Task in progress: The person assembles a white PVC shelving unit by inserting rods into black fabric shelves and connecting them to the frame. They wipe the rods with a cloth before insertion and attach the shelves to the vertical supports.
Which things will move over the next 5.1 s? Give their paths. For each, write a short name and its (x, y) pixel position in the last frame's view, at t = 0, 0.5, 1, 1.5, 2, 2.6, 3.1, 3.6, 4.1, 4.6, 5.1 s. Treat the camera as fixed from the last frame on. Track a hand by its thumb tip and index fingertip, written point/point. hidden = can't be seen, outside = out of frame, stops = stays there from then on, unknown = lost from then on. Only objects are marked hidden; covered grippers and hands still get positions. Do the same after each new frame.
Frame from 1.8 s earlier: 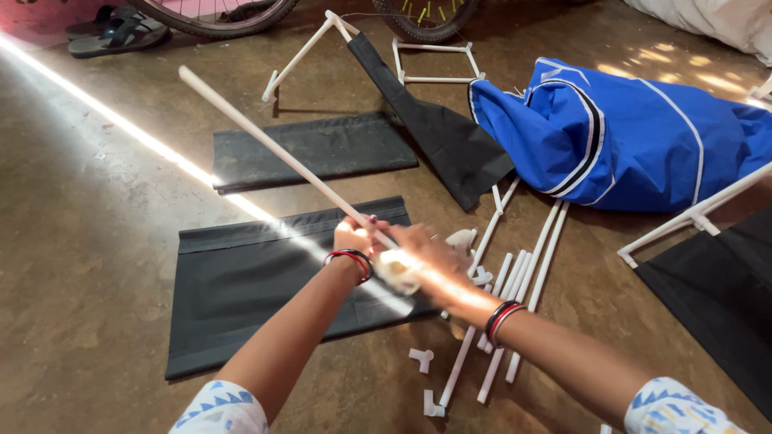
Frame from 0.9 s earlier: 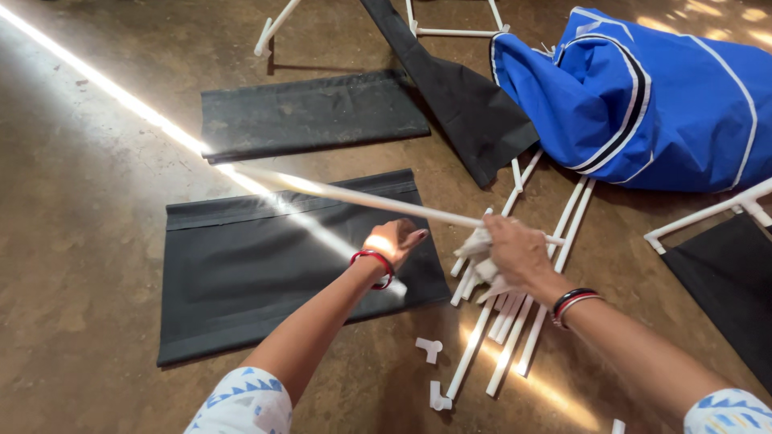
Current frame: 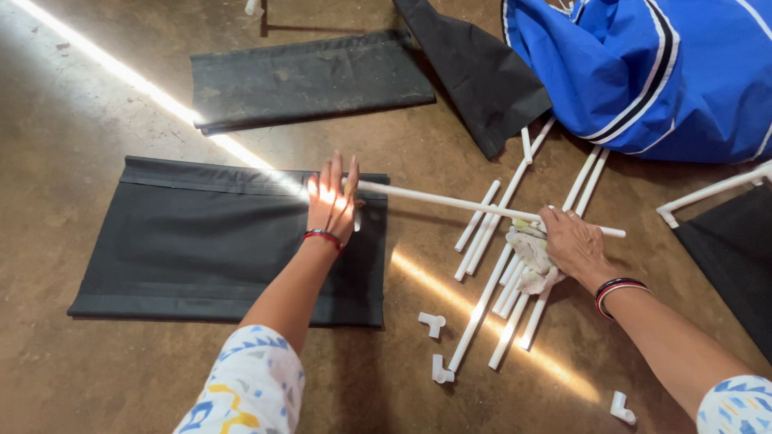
white PVC rod: (482, 207) (551, 224) (544, 216) (549, 215) (530, 206) (459, 199) (444, 193) (332, 187) (329, 189) (271, 180) (272, 170)
white and green wiping cloth: (530, 256) (503, 270) (506, 265) (506, 265) (503, 258) (476, 255) (520, 249) (421, 247) (462, 243) (437, 242) (482, 258)
black fabric shelf panel: (241, 244) (234, 252) (241, 245) (241, 244) (243, 244) (252, 246) (248, 248) (247, 254) (258, 251) (252, 250) (243, 236)
left hand: (362, 201)/(355, 163) (399, 212)/(395, 193) (367, 212)/(353, 174) (369, 212)/(354, 174) (372, 217)/(360, 178) (382, 225)/(373, 187) (381, 225)/(372, 187) (383, 224)/(373, 186) (387, 225)/(377, 187) (381, 221)/(371, 184) (384, 200)/(375, 165)
right hand: (553, 229)/(544, 218) (484, 225)/(486, 219) (495, 217)/(488, 209) (486, 213)/(488, 207) (467, 211)/(477, 209) (444, 202)/(452, 191) (518, 204)/(513, 201) (395, 195)/(394, 187) (451, 200)/(456, 202) (418, 196)/(416, 189) (487, 211)/(497, 206)

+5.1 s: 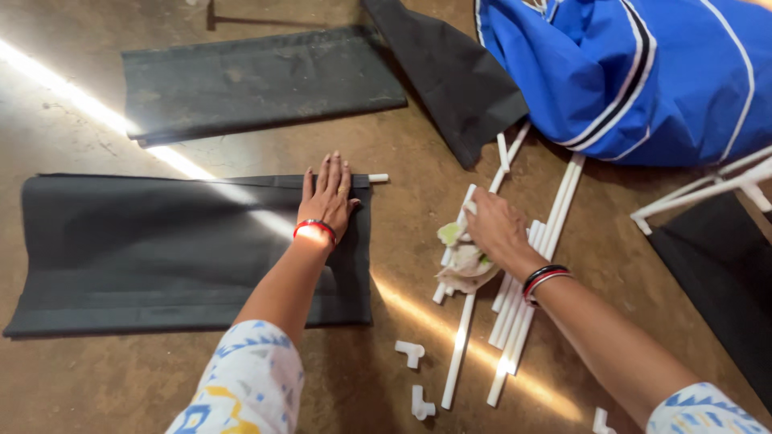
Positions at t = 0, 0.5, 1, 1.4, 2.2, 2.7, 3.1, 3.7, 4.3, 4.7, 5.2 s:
white PVC rod: (487, 199) (487, 199) (492, 204) (470, 195) (359, 259) (297, 298) (355, 308) (316, 263) (379, 278) (399, 275) (413, 263)
white and green wiping cloth: (463, 258) (501, 267) (476, 267) (454, 274) (527, 244) (454, 281) (420, 302) (486, 207) (443, 205) (417, 214) (407, 216)
black fabric shelf panel: (199, 251) (203, 271) (225, 248) stops
left hand: (357, 201)/(344, 162) (359, 231)/(340, 196) (390, 213)/(386, 187) (461, 224)/(440, 235) (272, 270)/(260, 253) (321, 283)/(315, 270) (371, 282)/(363, 276) (344, 256)/(325, 252) (405, 260)/(386, 262) (425, 270)/(412, 271) (409, 271)/(397, 267)
right hand: (466, 209)/(476, 203) (510, 222)/(520, 216) (475, 216)/(487, 220) (458, 198)/(456, 223) (489, 233)/(513, 224) (414, 264)/(436, 250) (393, 270)/(405, 261) (549, 160)/(520, 186) (498, 192)/(482, 196) (467, 198)/(454, 214) (452, 190)/(438, 206)

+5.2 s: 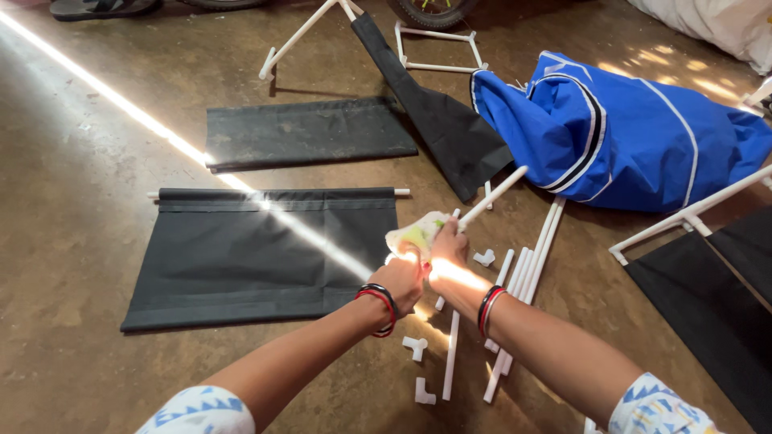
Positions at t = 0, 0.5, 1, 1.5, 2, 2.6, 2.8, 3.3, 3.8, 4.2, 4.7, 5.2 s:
white PVC rod: (428, 257) (443, 234) (443, 230) (330, 237) (338, 255) (340, 260) (338, 258) (329, 244) (365, 272) (386, 272) (383, 278) (421, 260)
white and green wiping cloth: (419, 236) (414, 236) (401, 250) (458, 242) (469, 244) (474, 242) (469, 240) (488, 244) (447, 200) (474, 212) (471, 212) (496, 179)
left hand: (424, 266)/(414, 266) (421, 269)/(406, 282) (411, 280)/(403, 286) (371, 246)/(368, 247) (370, 260)/(367, 262) (362, 262)/(360, 263) (370, 260)/(369, 262) (351, 248)/(345, 245) (398, 262)/(391, 263) (426, 262)/(420, 263) (427, 264)/(422, 262) (420, 262)/(419, 279)
right hand: (454, 214)/(442, 230) (449, 212)/(429, 227) (429, 231)/(417, 245) (422, 251)/(437, 246) (424, 259)/(433, 254) (437, 258)/(453, 255) (429, 258)/(447, 255) (486, 223)/(490, 245) (482, 191)/(480, 186) (519, 196)/(532, 190) (530, 203)/(506, 210) (551, 168)/(526, 168)

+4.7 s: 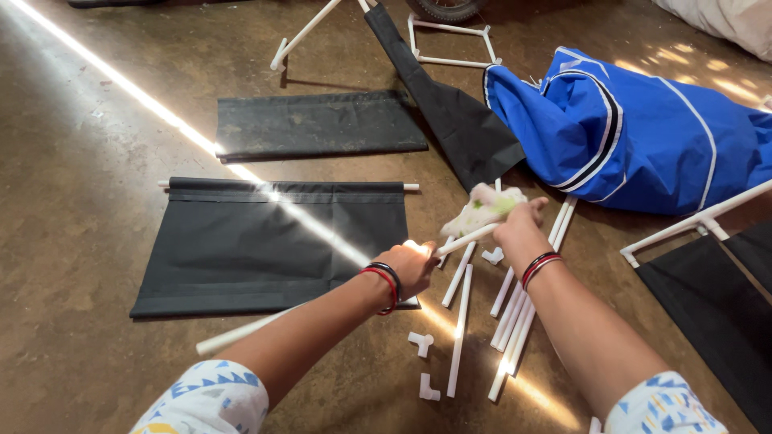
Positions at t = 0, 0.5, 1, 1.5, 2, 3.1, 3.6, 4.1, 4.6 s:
white PVC rod: (392, 271) (430, 254) (426, 250) (420, 252) (447, 228) (407, 246) (416, 261) (433, 257) (429, 256)
white and green wiping cloth: (482, 209) (509, 176) (473, 190) (474, 193) (440, 228) (538, 224) (529, 220) (435, 257) (418, 263)
left hand: (436, 258)/(432, 256) (430, 256)/(428, 273) (420, 259)/(409, 273) (410, 260)/(400, 267) (425, 251)/(427, 235) (388, 255)/(390, 248) (393, 268)/(378, 280) (411, 272)/(398, 283) (412, 267)/(398, 277)
right hand: (543, 200)/(519, 208) (567, 166)/(541, 166) (528, 180)/(512, 187) (524, 179)/(506, 183) (460, 226)/(457, 223) (534, 196)/(518, 203) (547, 203)/(530, 209) (498, 215)/(489, 222) (445, 232)/(441, 235)

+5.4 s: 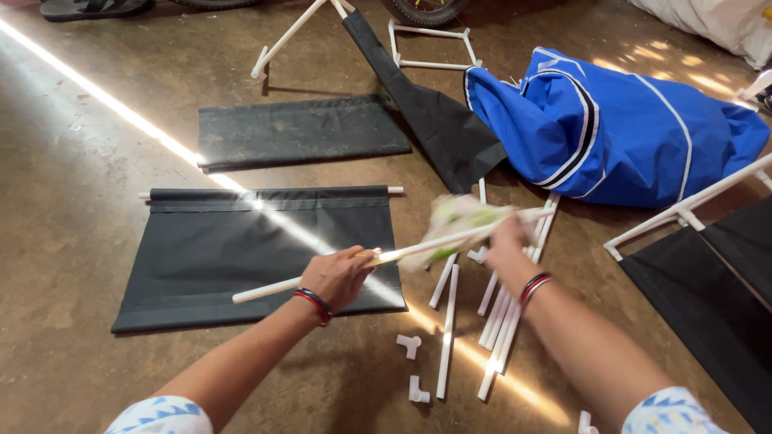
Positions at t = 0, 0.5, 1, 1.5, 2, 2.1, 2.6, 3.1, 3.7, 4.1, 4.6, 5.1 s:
white PVC rod: (398, 254) (428, 250) (432, 241) (475, 219) (361, 188) (348, 227) (355, 251) (359, 259) (356, 257) (312, 241) (369, 269) (403, 250)
white and green wiping cloth: (462, 227) (410, 254) (406, 250) (435, 229) (413, 270) (416, 264) (416, 263) (409, 264) (412, 273) (472, 235) (434, 234) (409, 226)
left hand: (372, 267)/(378, 257) (407, 266)/(397, 269) (403, 266)/(399, 262) (393, 250)/(387, 253) (395, 244)/(407, 224) (384, 246)/(386, 232) (390, 260)/(389, 257) (382, 265)/(382, 261) (382, 264)/(388, 266) (350, 240)/(350, 242) (401, 255)/(400, 249) (422, 249)/(415, 246)
right hand: (515, 212)/(499, 220) (452, 224)/(443, 233) (422, 239)/(411, 248) (473, 210)/(466, 224) (413, 260)/(414, 260) (426, 274)/(435, 278) (410, 257)/(422, 267) (420, 265)/(425, 258) (412, 265)/(422, 257) (467, 233)/(483, 239) (463, 213)/(458, 216) (436, 221)/(427, 226)

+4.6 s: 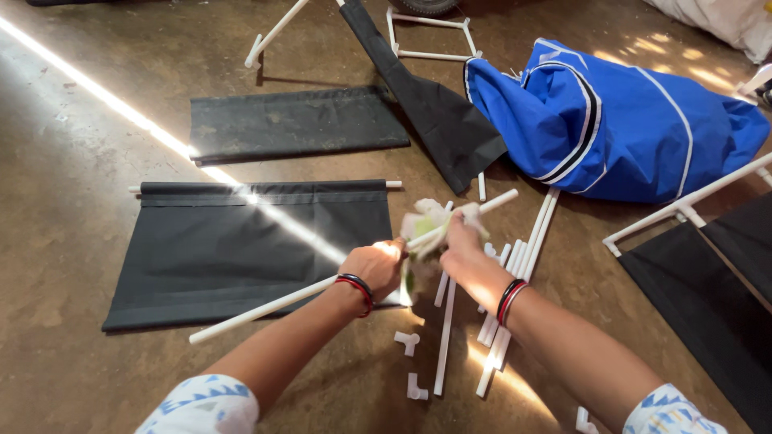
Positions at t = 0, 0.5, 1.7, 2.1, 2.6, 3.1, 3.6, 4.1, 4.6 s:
white PVC rod: (368, 265) (403, 246) (442, 196) (330, 206) (317, 255) (320, 255) (345, 243) (464, 252) (433, 234)
white and green wiping cloth: (434, 229) (409, 221) (395, 229) (409, 261) (401, 260) (408, 253) (476, 240) (447, 251) (467, 246)
left hand: (401, 252)/(399, 246) (422, 246)/(415, 243) (405, 258)/(390, 260) (377, 228)/(386, 206) (374, 256)/(377, 252) (374, 256)/(377, 253) (320, 247)/(309, 246) (356, 256)/(348, 255) (309, 240)/(311, 240)
right hand: (464, 208)/(458, 211) (436, 216)/(427, 221) (420, 217)/(409, 226) (403, 258)/(416, 262) (405, 261)/(410, 256) (412, 261)/(424, 260) (472, 244)/(483, 240) (444, 254)/(455, 246) (462, 243)/(475, 239)

